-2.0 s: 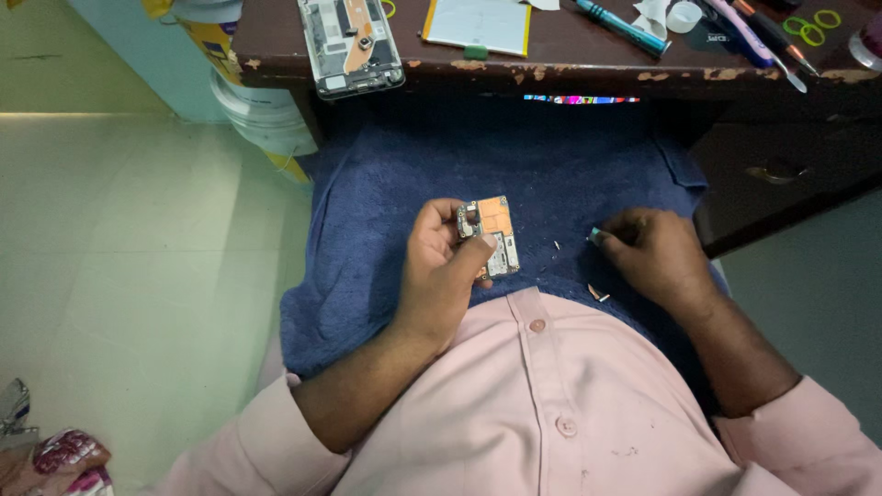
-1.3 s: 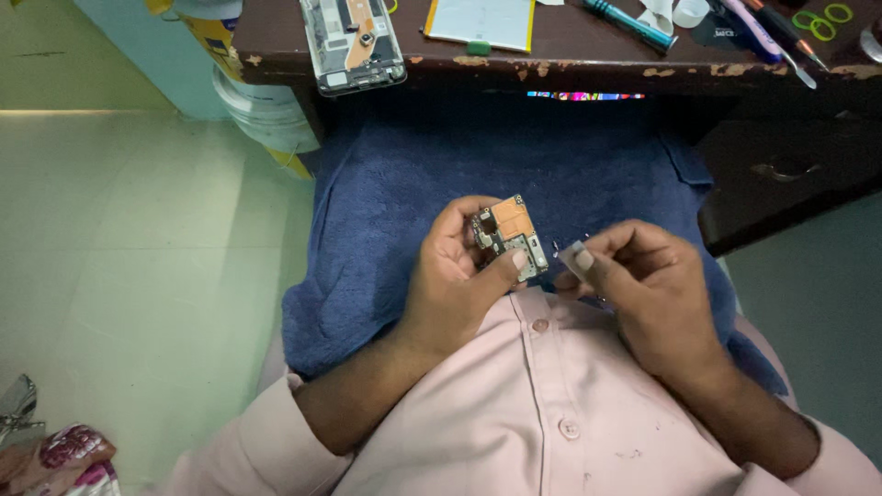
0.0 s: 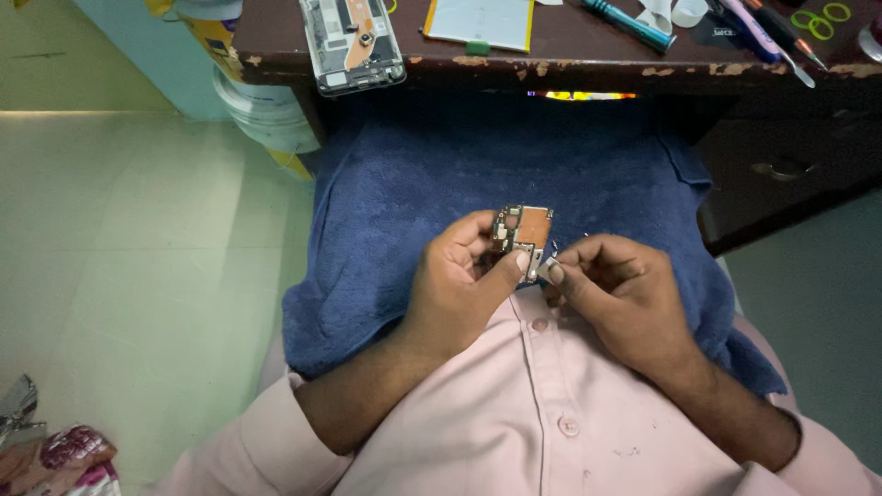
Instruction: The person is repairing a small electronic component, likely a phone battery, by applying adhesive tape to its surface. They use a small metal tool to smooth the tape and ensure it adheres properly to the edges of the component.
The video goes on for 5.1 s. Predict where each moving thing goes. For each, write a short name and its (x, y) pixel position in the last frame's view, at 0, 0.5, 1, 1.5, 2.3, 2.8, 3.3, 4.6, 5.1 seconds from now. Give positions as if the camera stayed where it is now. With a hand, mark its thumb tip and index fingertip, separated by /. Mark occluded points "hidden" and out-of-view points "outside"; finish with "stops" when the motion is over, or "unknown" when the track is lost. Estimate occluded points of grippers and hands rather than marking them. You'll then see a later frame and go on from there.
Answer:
left hand: (523, 258)/(526, 225) (521, 253)/(522, 225) (523, 256)/(520, 235) (520, 250)/(524, 230) (521, 248)/(520, 232) (521, 256)/(519, 238) (521, 251)/(521, 234) (523, 259)/(513, 254) (519, 251)/(506, 246)

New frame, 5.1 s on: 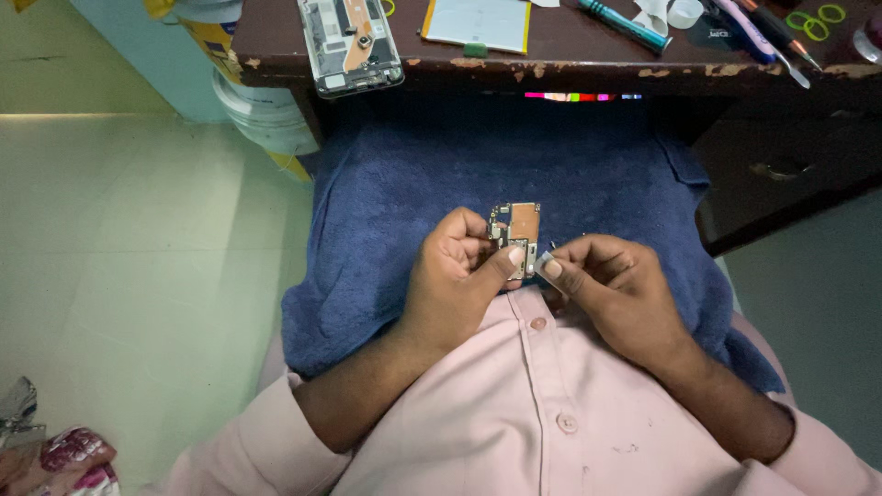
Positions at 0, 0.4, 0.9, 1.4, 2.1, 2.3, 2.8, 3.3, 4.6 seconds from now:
small metal razor blade: (547, 266) (547, 263) (545, 265) (553, 265) (551, 255) (552, 256) (552, 259) (553, 258) (595, 229)
left hand: (517, 249)/(505, 244) (519, 248)/(506, 244) (520, 251)/(505, 246) (517, 249)/(502, 241) (512, 254)/(490, 237) (513, 254)/(491, 240) (518, 257)/(495, 244) (530, 272)/(504, 271) (512, 256)/(493, 232)
right hand: (552, 268)/(547, 274) (553, 264)/(546, 268) (554, 274)/(548, 275) (559, 264)/(554, 270) (558, 263)/(555, 246) (559, 263)/(555, 246) (557, 263)/(549, 250) (553, 265)/(550, 266) (597, 236)/(597, 223)

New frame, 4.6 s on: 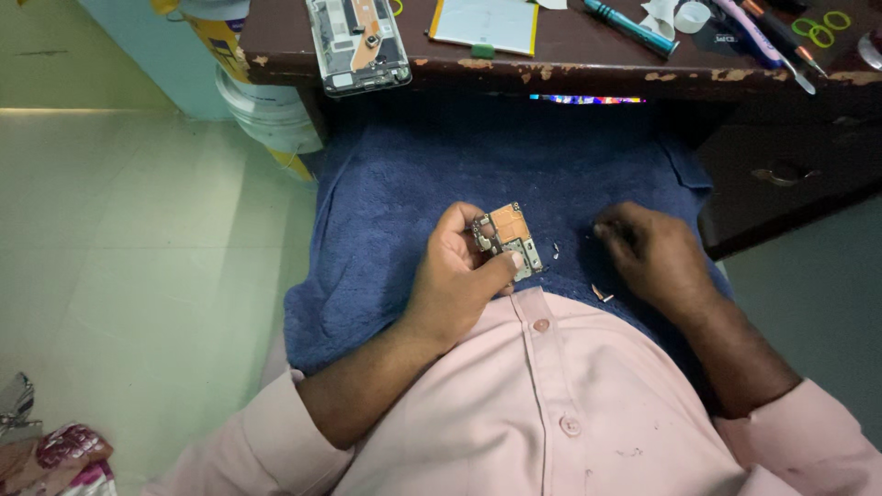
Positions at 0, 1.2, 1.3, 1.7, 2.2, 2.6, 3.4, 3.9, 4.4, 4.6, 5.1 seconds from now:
phone circuit board with copper foil: (507, 241) (525, 248) (531, 252) (533, 255) (529, 252) (517, 253) (522, 240) (538, 238) (536, 248) (534, 247) (505, 244)
small metal razor blade: (599, 230) (602, 216) (600, 218) (583, 233) (585, 241) (579, 242) (568, 250) (561, 252) (551, 259) (548, 261) (568, 258)
left hand: (517, 256)/(498, 232) (521, 262)/(526, 230) (527, 267)/(533, 236) (528, 272)/(546, 245) (529, 260)/(544, 240) (527, 269)/(521, 217) (508, 243)/(508, 208) (523, 260)/(527, 212) (521, 249)/(537, 230) (519, 247)/(530, 229) (504, 245)/(509, 220)
right hand: (601, 237)/(601, 224) (604, 229)/(602, 209) (600, 235)/(591, 222) (584, 251)/(576, 228) (587, 250)/(574, 234) (584, 252)/(581, 222) (576, 261)/(576, 244) (572, 258)/(565, 245) (562, 264)/(559, 256) (561, 269)/(558, 261) (575, 260)/(572, 258)

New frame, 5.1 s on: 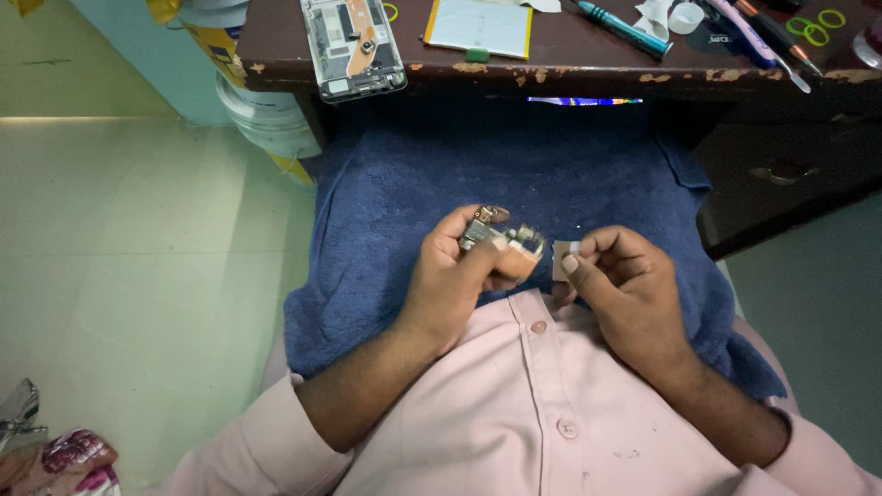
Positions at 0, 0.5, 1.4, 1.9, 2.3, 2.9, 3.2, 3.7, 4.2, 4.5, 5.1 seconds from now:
phone circuit board with copper foil: (502, 244) (509, 249) (516, 255) stops
small metal razor blade: (565, 258) (563, 249) (560, 252) (560, 253) (555, 254) (548, 259) stops
left hand: (501, 245)/(506, 220) (512, 251)/(520, 224) (511, 242)/(531, 234) stops
right hand: (572, 260)/(569, 258) (570, 258)/(558, 250) (566, 258)/(557, 254) (566, 258)/(555, 256) (564, 261)/(554, 257) (557, 266)/(545, 267) (561, 264)/(549, 265) (560, 264)/(549, 265) (560, 265)/(550, 264) (556, 264)/(547, 265) (553, 270)/(548, 272)

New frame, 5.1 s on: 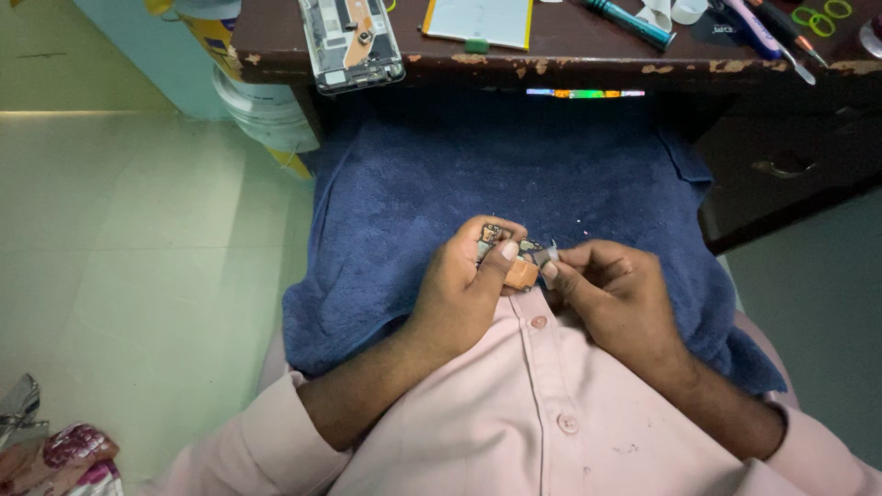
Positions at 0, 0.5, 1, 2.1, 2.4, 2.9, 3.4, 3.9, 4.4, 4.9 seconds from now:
left hand: (511, 242)/(523, 237) (508, 236)/(519, 232) (509, 239)/(522, 234) (505, 236)/(517, 232) (510, 241)/(521, 236) (511, 245)/(522, 240) (497, 231)/(511, 229) (502, 235)/(514, 232) stops
right hand: (551, 270)/(547, 272) (561, 258)/(553, 255) (551, 266)/(544, 269) (553, 267)/(540, 266) (554, 270)/(551, 273) (550, 266)/(548, 271) (555, 271)/(546, 270) (553, 269)/(548, 266) (550, 259)/(550, 265) (554, 259)/(549, 252)

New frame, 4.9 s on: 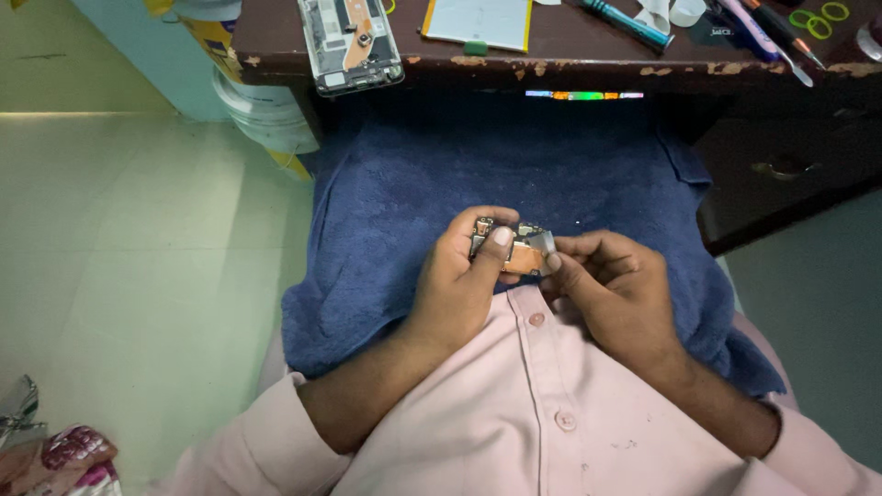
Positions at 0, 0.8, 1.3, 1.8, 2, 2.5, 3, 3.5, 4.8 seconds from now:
small metal razor blade: (543, 247) (546, 254) (545, 255) (548, 249) (547, 250) (546, 255) (542, 251) (545, 245) (537, 272)
left hand: (507, 231)/(518, 220) (505, 237)/(513, 231) (510, 241)/(517, 238) (512, 238)/(518, 234) (510, 239)/(517, 234) (505, 239)/(510, 235) (509, 246)/(514, 241) (508, 239)/(514, 238) (517, 244)/(515, 252)
right hand: (555, 258)/(550, 251) (555, 260)/(549, 258) (550, 263)/(551, 262) (554, 258)/(553, 255) (553, 259)/(551, 255) (550, 260)/(549, 261) (550, 262)/(547, 261) (554, 255)/(546, 247) (547, 284)/(545, 260)

